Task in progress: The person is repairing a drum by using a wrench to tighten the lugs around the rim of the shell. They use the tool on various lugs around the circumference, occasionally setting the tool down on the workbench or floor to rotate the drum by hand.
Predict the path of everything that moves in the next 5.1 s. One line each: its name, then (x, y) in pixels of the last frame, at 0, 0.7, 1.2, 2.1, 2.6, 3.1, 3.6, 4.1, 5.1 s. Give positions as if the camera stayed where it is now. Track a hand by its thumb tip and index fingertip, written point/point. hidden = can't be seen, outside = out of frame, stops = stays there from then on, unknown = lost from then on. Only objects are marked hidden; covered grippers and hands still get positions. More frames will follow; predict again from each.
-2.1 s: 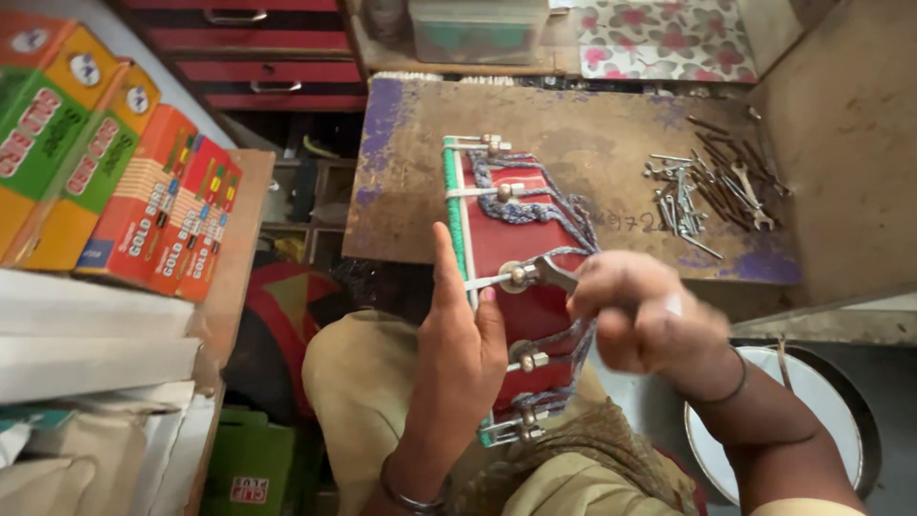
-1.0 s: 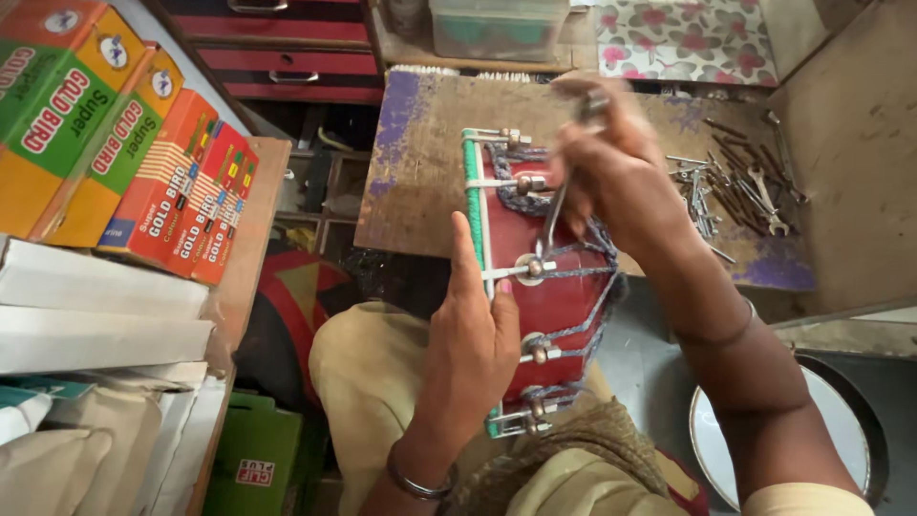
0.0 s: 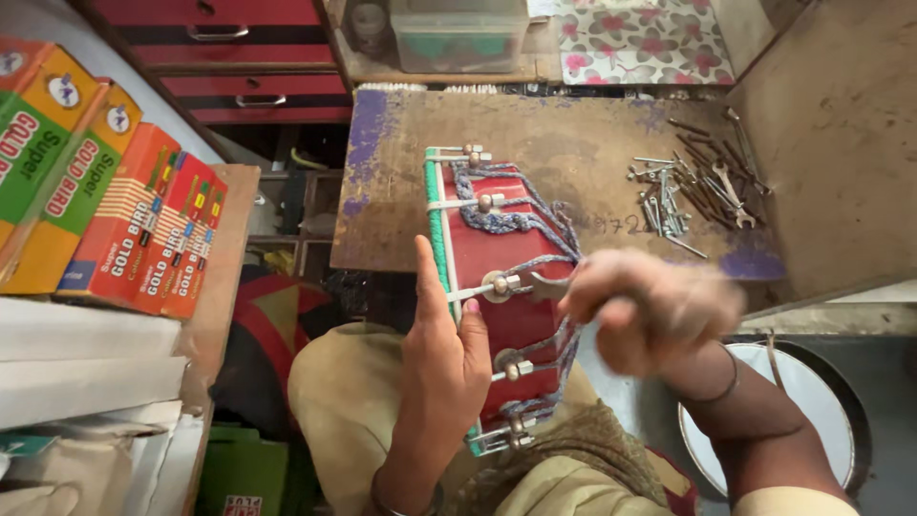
steel open-ended wrench: (609, 297) (641, 294) (547, 229) (627, 279) (539, 194) (570, 238) (607, 299) (556, 195) (615, 285)
left hand: (471, 307)/(413, 238) (476, 307)/(419, 235) (474, 313)/(417, 240) (473, 301)/(414, 230) (487, 301)/(416, 229) (491, 303)/(420, 230) stops
right hand: (608, 271)/(648, 243) (640, 295)/(607, 275) (549, 196)/(541, 147) (615, 274)/(597, 258) (542, 160)/(536, 115) (571, 211)/(572, 189) (616, 295)/(618, 285) (560, 166)/(555, 125) (625, 277)/(661, 252)

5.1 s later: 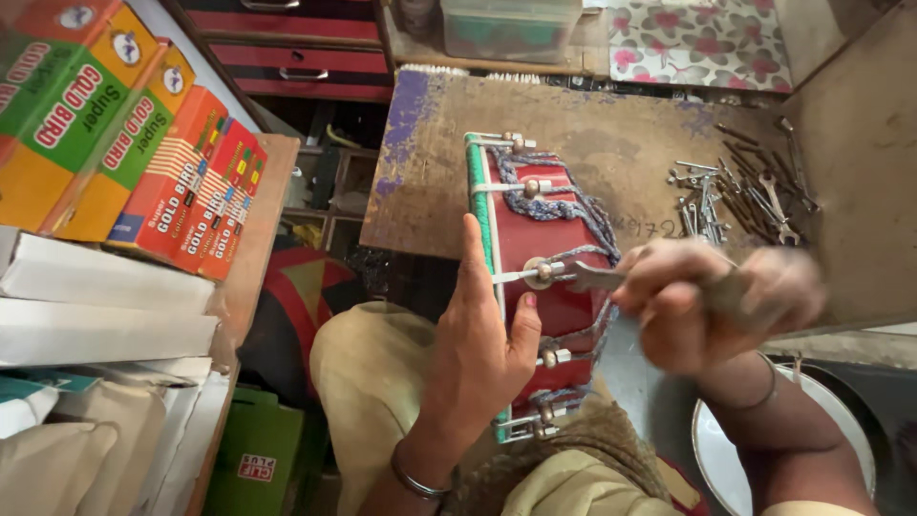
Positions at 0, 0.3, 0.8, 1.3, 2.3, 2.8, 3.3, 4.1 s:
red drum with green rim and rope lacing: (545, 287) (542, 288) (543, 289) (553, 302) (548, 301) (517, 296) (477, 309) (440, 317)
steel open-ended wrench: (659, 288) (605, 202) (615, 295) (581, 194) (579, 190) (641, 220) (541, 231) hidden
left hand: (528, 300)/(459, 219) (528, 300)/(459, 219) (528, 300)/(459, 215) (536, 300)/(499, 212) (519, 214)/(487, 149) (477, 238)/(453, 168) (421, 252)/(396, 183) (371, 282)/(337, 213)
right hand: (670, 280)/(713, 257) (599, 186)/(602, 144) (623, 291)/(651, 294) (575, 157)/(569, 121) (573, 155)/(568, 118) (636, 187)/(663, 142) (541, 278)/(526, 282) (501, 287)/(481, 293)

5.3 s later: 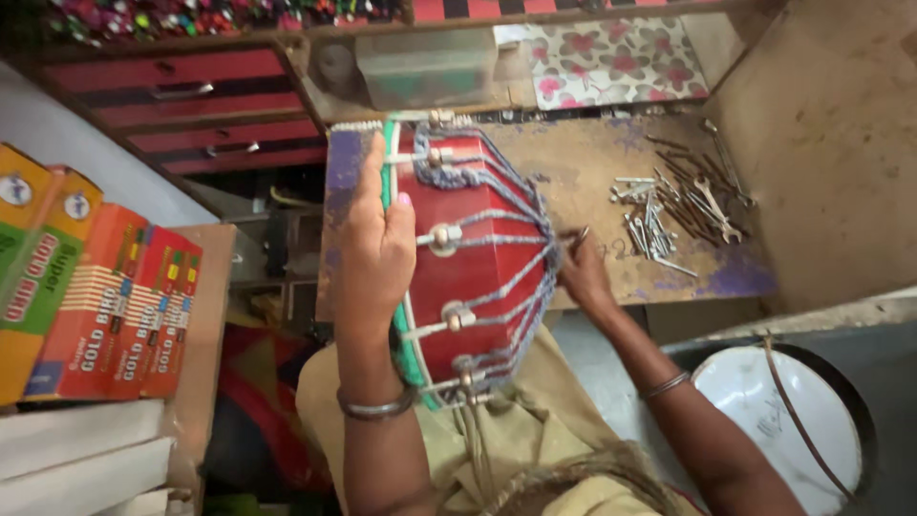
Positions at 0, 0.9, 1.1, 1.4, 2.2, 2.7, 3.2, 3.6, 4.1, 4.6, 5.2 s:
red drum with green rim and rope lacing: (464, 261) (481, 281) (476, 284) (476, 290) (476, 292) (460, 290) stops
steel open-ended wrench: (575, 247) (626, 286) (558, 302) (526, 311) (513, 230) (544, 313) (492, 356) (487, 209) (491, 337) (486, 203) (534, 259)
left hand: (400, 198)/(378, 135) (419, 222)/(388, 161) (420, 224)/(384, 163) (427, 243)/(394, 179) (436, 262)/(405, 193) (425, 261)/(395, 190) (418, 242)/(387, 175) (428, 244)/(399, 177) (421, 233)/(389, 168) (427, 242)/(395, 172) (418, 236)/(378, 169)
right hand: (554, 253)/(563, 241) (645, 262)/(694, 231) (559, 306)/(599, 288) (522, 294)/(531, 308) (502, 168)/(506, 148) (555, 292)/(576, 277) (480, 387)/(487, 412) (483, 162)/(479, 118) (504, 370)/(523, 375) (466, 168)/(458, 123) (532, 244)/(561, 197)

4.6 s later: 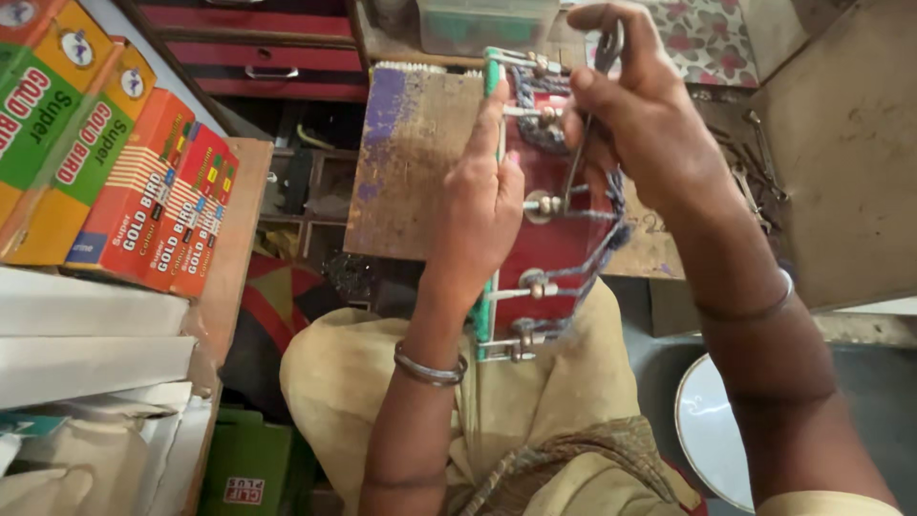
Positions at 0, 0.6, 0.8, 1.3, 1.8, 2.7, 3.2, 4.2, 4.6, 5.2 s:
steel open-ended wrench: (589, 119) (661, 163) (597, 237) (580, 118) (612, 231) (604, 234) (582, 120) (605, 131) (648, 100) (600, 136)
left hand: (511, 157)/(496, 74) (504, 149)/(482, 66) (504, 154)/(484, 72) (503, 155)/(482, 75) (506, 158)/(483, 75) (498, 157)/(473, 77) (502, 159)/(477, 75) (504, 153)/(480, 72) (502, 160)/(477, 77) (504, 164)/(477, 82)
right hand: (580, 75)/(579, 25) (662, 147)/(714, 93) (590, 254)/(613, 242) (582, 57)/(590, 15) (609, 230)/(633, 215) (607, 249)/(631, 223) (579, 69)/(585, 19) (599, 102)/(621, 52) (645, 72)/(682, 11) (595, 102)/(612, 54)

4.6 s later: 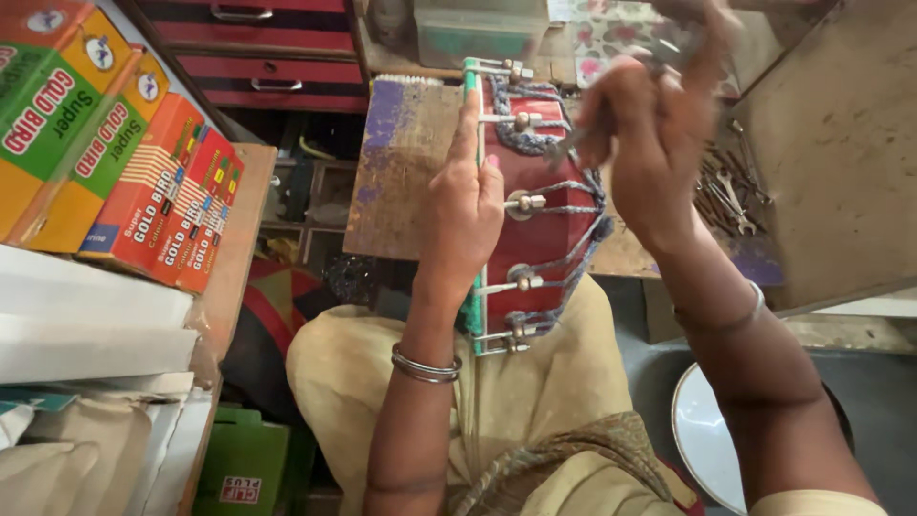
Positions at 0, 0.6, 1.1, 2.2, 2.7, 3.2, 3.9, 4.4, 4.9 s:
red drum with green rim and rope lacing: (532, 208) (528, 201) (533, 206) (536, 204) (541, 199) (528, 203) (523, 191) (536, 211) (528, 197)
steel open-ended wrench: (619, 97) (577, 132) (620, 159) (597, 212) (573, 139) (610, 197) (565, 214) (654, 129) (582, 217)
left hand: (491, 158)/(466, 81) (493, 161)/(466, 85) (494, 164)/(469, 87) (503, 163)/(470, 87) (504, 174)/(472, 99) (491, 163)/(454, 92) (484, 146)/(445, 74) (512, 178)/(484, 103) (491, 149)/(453, 83)
right hand: (615, 73)/(645, 18) (572, 100)/(586, 57) (618, 138)/(652, 93) (602, 193)/(651, 147) (566, 101)/(580, 46) (625, 181)/(670, 124) (560, 229)/(550, 196) (661, 97)/(688, 64) (586, 229)/(620, 223)

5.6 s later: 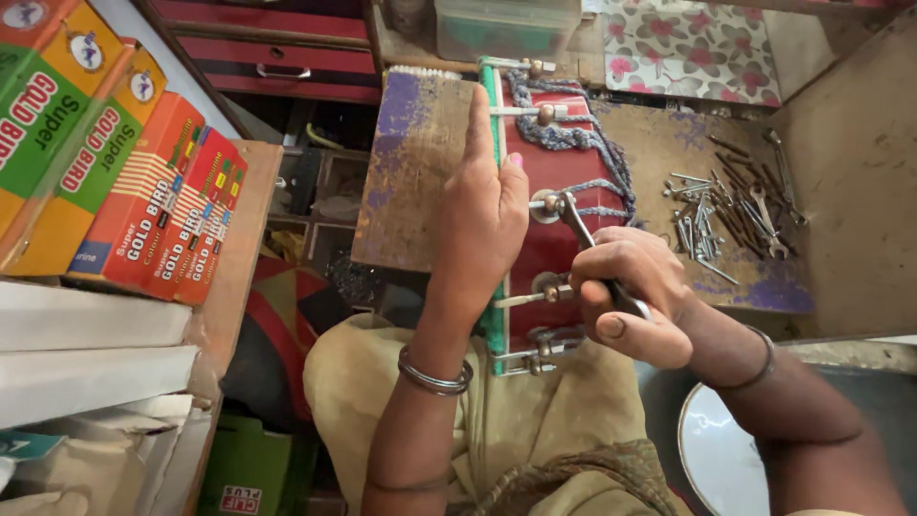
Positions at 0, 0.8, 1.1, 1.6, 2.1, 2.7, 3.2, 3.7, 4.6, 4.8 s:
red drum with green rim and rope lacing: (555, 215) (565, 228) (573, 238) (575, 234) (567, 227) (557, 221) (567, 227) (558, 226) stops
steel open-ended wrench: (602, 261) (643, 170) (603, 160) (622, 197) (662, 258) (662, 224) (651, 234) (635, 252) (636, 293) (619, 284)
left hand: (515, 157)/(472, 80) (533, 181)/(500, 103) (535, 188)/(497, 108) (537, 183)/(501, 103) (524, 174)/(486, 99) (512, 166)/(472, 95) (526, 179)/(488, 101) (520, 174)/(477, 105) (517, 178)/(473, 110) (512, 172)/(462, 108)
right hand: (582, 299)/(589, 292) (628, 140)/(662, 76) (592, 116)/(589, 61) (620, 186)/(650, 116) (651, 261)/(683, 227) (656, 232)/(713, 194) (627, 231)/(683, 185) (627, 241)/(628, 201) (620, 289)/(639, 285) (593, 289)/(616, 286)

